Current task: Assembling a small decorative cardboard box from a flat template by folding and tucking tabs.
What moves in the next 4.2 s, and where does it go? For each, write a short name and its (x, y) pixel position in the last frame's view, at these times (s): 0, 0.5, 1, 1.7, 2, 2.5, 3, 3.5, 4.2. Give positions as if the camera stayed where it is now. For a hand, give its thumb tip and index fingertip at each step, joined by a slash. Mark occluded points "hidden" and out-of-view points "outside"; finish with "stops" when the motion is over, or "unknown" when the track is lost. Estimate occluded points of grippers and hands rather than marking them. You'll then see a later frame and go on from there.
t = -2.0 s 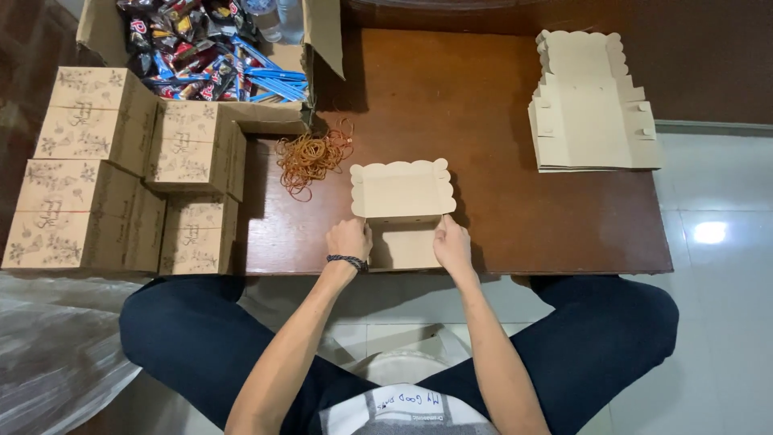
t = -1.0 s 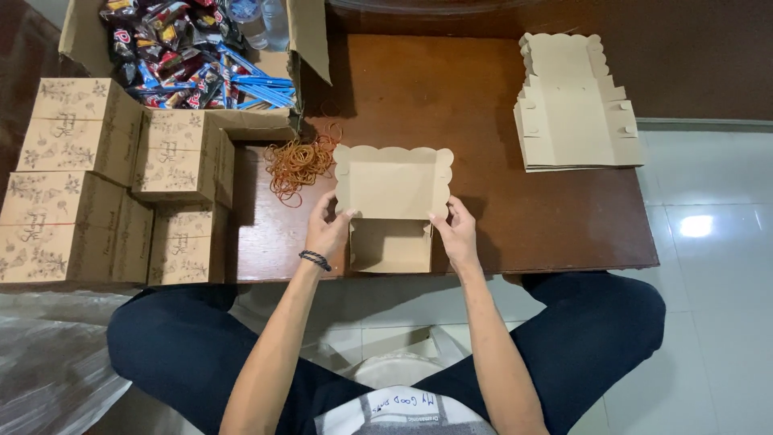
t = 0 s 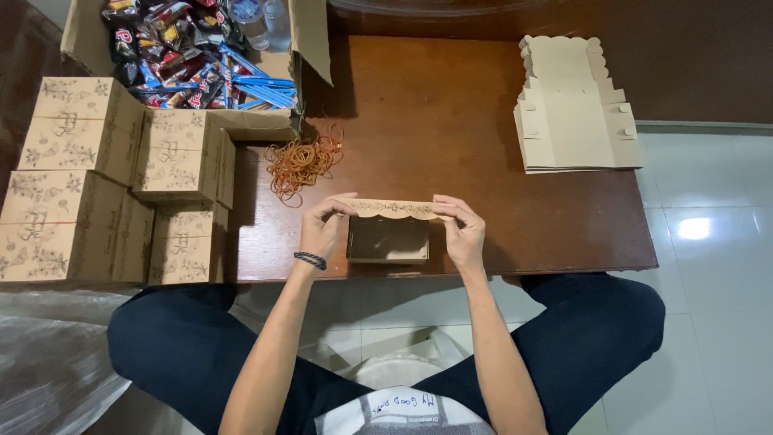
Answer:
small brown cardboard box with scalloped lid: (389, 230) (389, 229) (391, 233) (390, 234) (391, 236) (412, 236) (399, 241) (394, 238) (397, 233)
left hand: (343, 210)/(357, 214) (349, 213)/(359, 206) (352, 223)/(352, 188) (341, 226)/(352, 217) (357, 230)/(366, 228) (366, 253)/(379, 238) (351, 237)/(366, 233) (338, 229)/(352, 227) (341, 229)/(355, 219)
right hand: (439, 209)/(430, 212) (430, 211)/(433, 208) (434, 211)/(433, 203) (427, 221)/(425, 214) (402, 227)/(406, 221) (385, 238)/(386, 236) (395, 233)/(398, 232) (425, 226)/(423, 222) (444, 221)/(440, 217)

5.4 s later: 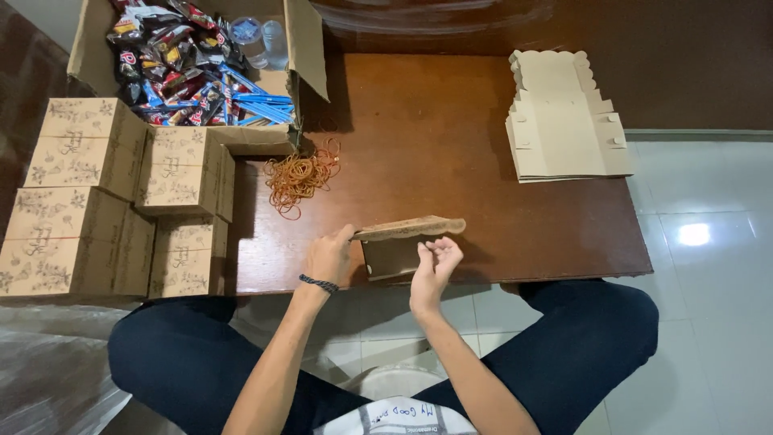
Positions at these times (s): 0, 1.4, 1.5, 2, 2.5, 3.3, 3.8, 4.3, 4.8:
small brown cardboard box with scalloped lid: (402, 245) (421, 239) (421, 240) (420, 238) (424, 237) stops
left hand: (343, 243)/(352, 243) (368, 247)/(378, 240) (375, 246)/(380, 240) (381, 243)/(384, 243) (380, 242)/(383, 240) (381, 242)/(385, 239) (379, 243)/(385, 241) (379, 244)/(386, 242) (389, 253)/(391, 240)
right hand: (422, 245)/(443, 242) (389, 247)/(391, 253) (389, 245)/(390, 252) (391, 246)/(386, 246) (387, 244)/(389, 248) (387, 245)/(385, 247) (393, 245)/(387, 246) (393, 247)/(388, 245) (397, 244)/(396, 245)

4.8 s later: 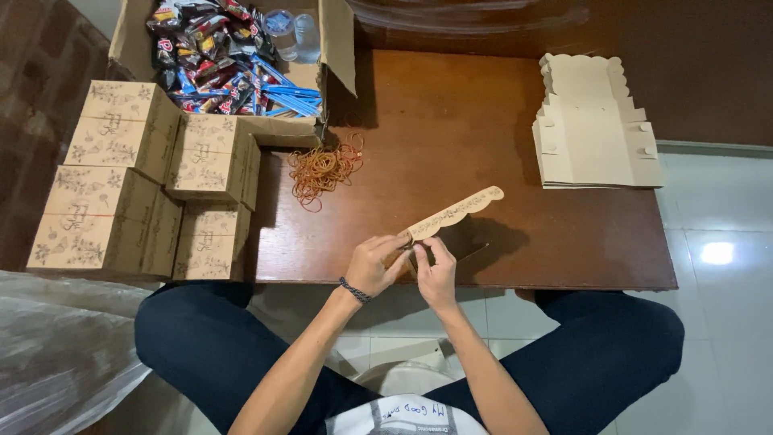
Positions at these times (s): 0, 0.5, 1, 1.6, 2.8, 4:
small brown cardboard box with scalloped lid: (448, 233) (450, 236) (453, 240) (441, 240) (411, 243) (412, 241)
left hand: (409, 251)/(412, 238) (409, 248)/(411, 226) (411, 252)/(413, 229) (390, 236)/(389, 213) (364, 215)/(364, 204) (362, 213)/(365, 211)
right hand: (417, 243)/(416, 243) (417, 247)/(415, 251) (419, 245)/(413, 241) (419, 245)/(415, 247) (459, 223)/(451, 230) (463, 229)/(452, 223)

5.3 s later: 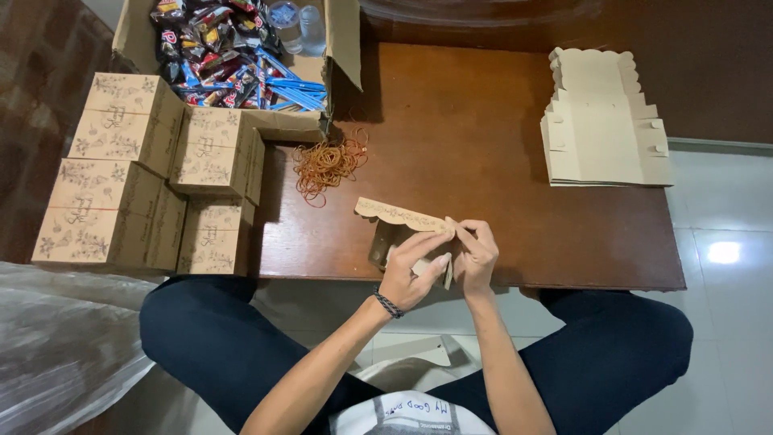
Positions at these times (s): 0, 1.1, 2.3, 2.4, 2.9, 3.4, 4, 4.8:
small brown cardboard box with scalloped lid: (411, 239) (402, 235) (390, 224) (387, 222) stops
left hand: (449, 256)/(453, 233) (432, 248)/(438, 247) (425, 235)/(401, 238) (429, 234)/(405, 233) (428, 239)/(425, 236) stops
right hand: (450, 230)/(448, 224) (449, 230)/(440, 224) (436, 235)/(436, 233) stops

